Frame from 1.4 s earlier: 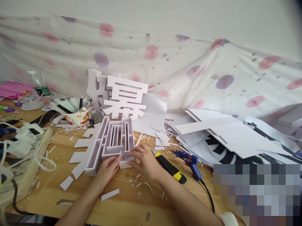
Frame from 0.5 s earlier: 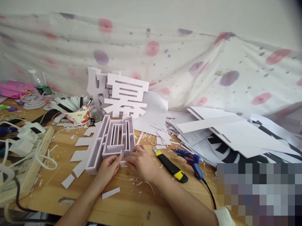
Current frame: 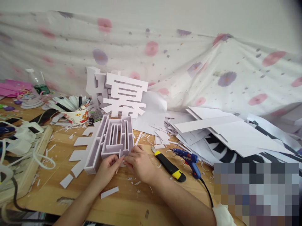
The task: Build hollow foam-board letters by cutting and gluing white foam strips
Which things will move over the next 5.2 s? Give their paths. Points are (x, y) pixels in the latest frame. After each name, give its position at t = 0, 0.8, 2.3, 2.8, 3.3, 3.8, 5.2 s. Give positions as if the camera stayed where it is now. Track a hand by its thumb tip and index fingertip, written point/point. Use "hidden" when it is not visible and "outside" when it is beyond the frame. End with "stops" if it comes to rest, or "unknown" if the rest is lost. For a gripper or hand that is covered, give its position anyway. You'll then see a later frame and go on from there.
left hand: (124, 157)/(116, 167) (120, 160)/(117, 170) (119, 166)/(118, 172) (93, 142)/(92, 149) (79, 141)/(75, 155) (82, 140)/(81, 149) (100, 134)/(99, 137)
right hand: (125, 162)/(127, 165) (142, 163)/(135, 156) (132, 167)/(133, 164) (145, 153)/(146, 157) (143, 143)/(146, 150) (136, 141)/(137, 142) (145, 133)/(135, 129)

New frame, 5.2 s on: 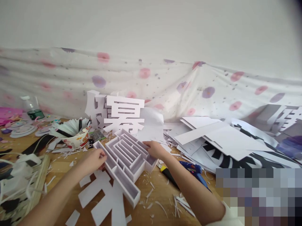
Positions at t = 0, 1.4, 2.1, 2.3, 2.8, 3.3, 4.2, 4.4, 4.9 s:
long white foam strip: (201, 131) (202, 131) (219, 146) (219, 179) (151, 177) (146, 174) (148, 174) (172, 195) (172, 196)
left hand: (106, 157)/(104, 161) (112, 168)/(108, 168) (113, 151)/(123, 159) (119, 156)/(122, 159) (117, 164)/(118, 157) (116, 161)/(119, 154) (135, 160)/(139, 157) (133, 162)/(139, 158) (138, 168)/(138, 175)
right hand: (149, 150)/(139, 147) (189, 139)/(180, 132) (166, 154)/(162, 149) (170, 165)/(166, 166) (154, 184)/(158, 181) (150, 184)/(151, 176) (149, 182)/(151, 178) (150, 184)/(150, 178) (148, 182)/(150, 177)

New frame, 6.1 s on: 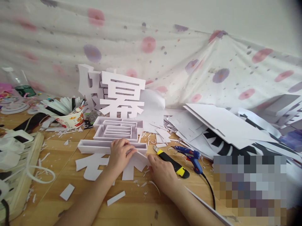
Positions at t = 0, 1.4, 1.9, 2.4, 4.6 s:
long white foam strip: (193, 195) (235, 177) (194, 117) (170, 132) (174, 130)
left hand: (136, 148)/(134, 149) (147, 171)/(149, 151) (156, 165)/(151, 151) (153, 162)/(150, 151) (158, 176)/(159, 169)
right hand: (154, 165)/(150, 162) (167, 162)/(156, 156) (164, 143)/(157, 140) (174, 164)/(171, 157) (174, 166)/(160, 156)

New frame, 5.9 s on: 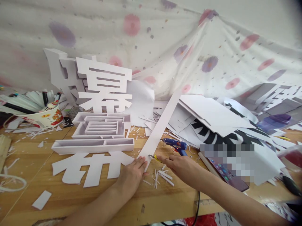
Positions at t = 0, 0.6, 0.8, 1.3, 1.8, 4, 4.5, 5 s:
long white foam strip: (162, 124) (162, 123) (162, 123) (161, 125) (161, 123) (162, 128) (161, 114) (157, 117)
black and yellow utility knife: (164, 162) (166, 165) (167, 166) (163, 162) (155, 159) (190, 180) stops
left hand: (146, 170)/(149, 163) (146, 171)/(149, 163) (146, 171)/(149, 163) (145, 170)/(148, 164) (145, 171)/(148, 163) (140, 171)/(146, 161) (133, 155)/(132, 147) (132, 160)/(137, 159)
right hand: (175, 165)/(157, 156) (174, 168)/(161, 160) (173, 170)/(161, 161) (168, 165)/(158, 155) (159, 162)/(150, 152) (153, 147)/(153, 147) (152, 142)/(153, 142) (152, 152)/(149, 138)

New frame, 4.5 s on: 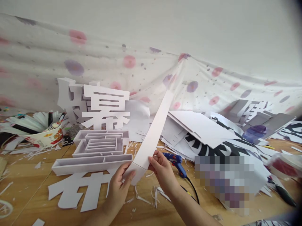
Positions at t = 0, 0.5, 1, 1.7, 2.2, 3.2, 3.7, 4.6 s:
long white foam strip: (156, 131) (153, 133) (161, 127) (183, 123) (181, 124) (177, 127) stops
small white foam rectangle: hidden hidden hidden (136, 173) (126, 166) (127, 169) stops
left hand: (133, 170)/(132, 162) (132, 175)/(137, 174) (142, 169)/(142, 168) (137, 170)/(136, 167) (127, 164)/(125, 162) (117, 156)/(122, 150) (121, 158)/(123, 154) (121, 160)/(123, 155)
right hand: (149, 156)/(151, 156) (150, 164)/(147, 152) (145, 152)/(143, 149) (157, 135)/(160, 132) unknown

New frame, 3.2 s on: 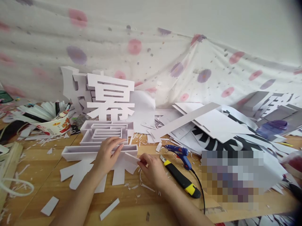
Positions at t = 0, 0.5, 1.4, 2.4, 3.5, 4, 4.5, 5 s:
small white foam rectangle: (132, 159) (132, 159) (131, 160) (127, 146) (125, 142) stops
blue hot glue gun: (180, 153) (180, 153) (180, 153) (180, 153) (157, 146) (156, 147) (154, 149) (153, 152)
left hand: (122, 146)/(127, 140) (125, 148)/(127, 144) (126, 149)/(128, 145) (127, 146)/(123, 144) (120, 144)/(120, 142) stops

